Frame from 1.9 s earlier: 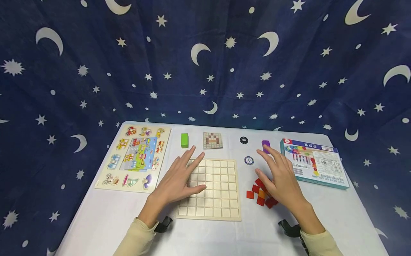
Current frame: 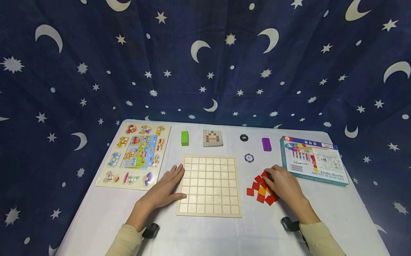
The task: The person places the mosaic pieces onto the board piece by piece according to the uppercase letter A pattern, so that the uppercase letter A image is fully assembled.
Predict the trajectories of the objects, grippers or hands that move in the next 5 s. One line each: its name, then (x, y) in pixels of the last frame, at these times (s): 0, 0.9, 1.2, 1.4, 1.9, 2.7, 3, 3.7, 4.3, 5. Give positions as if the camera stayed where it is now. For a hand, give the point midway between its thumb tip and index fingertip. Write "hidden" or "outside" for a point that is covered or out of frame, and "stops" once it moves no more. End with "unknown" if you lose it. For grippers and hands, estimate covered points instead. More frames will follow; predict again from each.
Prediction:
red square mosaic tile: (264, 175) (244, 165) (221, 160) (210, 160) stops
right hand: (267, 177) (244, 166) (220, 161) (210, 162) (208, 162) (221, 166) (247, 175) (274, 183) (275, 182) (269, 178)

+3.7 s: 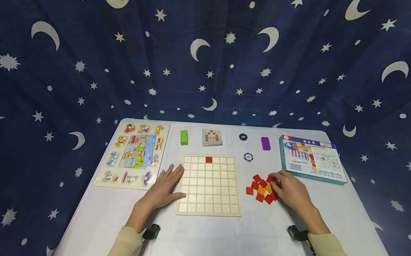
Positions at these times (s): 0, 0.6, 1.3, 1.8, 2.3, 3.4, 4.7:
red square mosaic tile: (270, 179) (271, 179) (267, 175) (242, 166) (219, 164) (216, 167) (216, 167)
right hand: (273, 182) (274, 181) (269, 177) (243, 168) (221, 166) (223, 169) (260, 178)

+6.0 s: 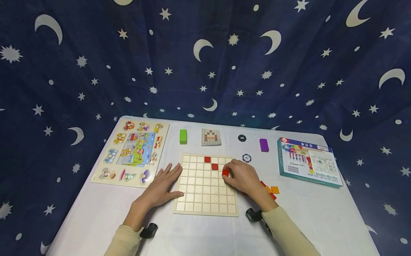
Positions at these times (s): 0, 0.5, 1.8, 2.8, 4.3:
red square mosaic tile: hidden hidden (252, 187) (254, 183) (223, 181)
right hand: (226, 174) (223, 175) (249, 188) (257, 185) (225, 181)

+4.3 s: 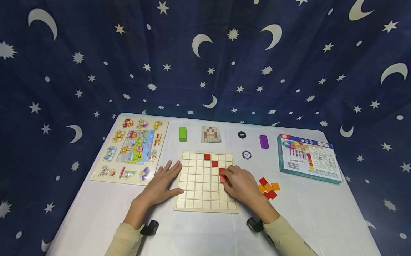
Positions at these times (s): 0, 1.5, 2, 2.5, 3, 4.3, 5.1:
red square mosaic tile: (263, 181) (264, 180) (263, 179) (254, 176) (233, 180) (223, 187) (223, 187)
right hand: (225, 179) (267, 183) (266, 182) (255, 179) (234, 182) (236, 192) (277, 196)

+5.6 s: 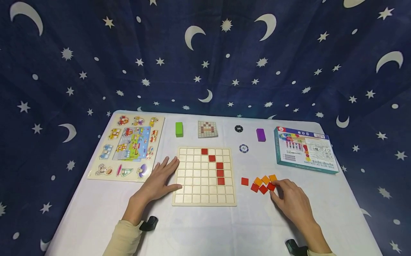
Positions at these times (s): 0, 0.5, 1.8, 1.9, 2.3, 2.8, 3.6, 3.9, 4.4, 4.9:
red square mosaic tile: (271, 187) (272, 188) (197, 158) stops
red square mosaic tile: (245, 181) (245, 181) hidden hidden hidden hidden (245, 181) (245, 180) (229, 170) (193, 164)
right hand: (275, 190) (275, 190) (198, 159) (198, 159) (198, 158) (215, 163) (246, 183) (246, 182) (229, 171) (194, 164)

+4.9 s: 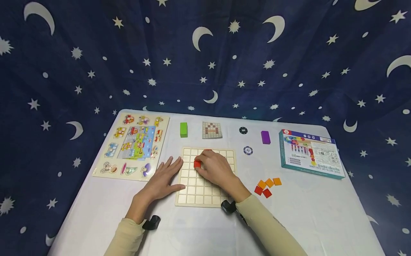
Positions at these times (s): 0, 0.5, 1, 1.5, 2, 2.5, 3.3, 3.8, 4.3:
red square mosaic tile: (258, 190) (258, 190) (258, 190) (258, 190) (258, 191) (258, 192) (235, 178) (196, 173) (192, 173)
right hand: (198, 165) (193, 166) (204, 168) (243, 182) (258, 193) (259, 195) (234, 181) (195, 174) (192, 175)

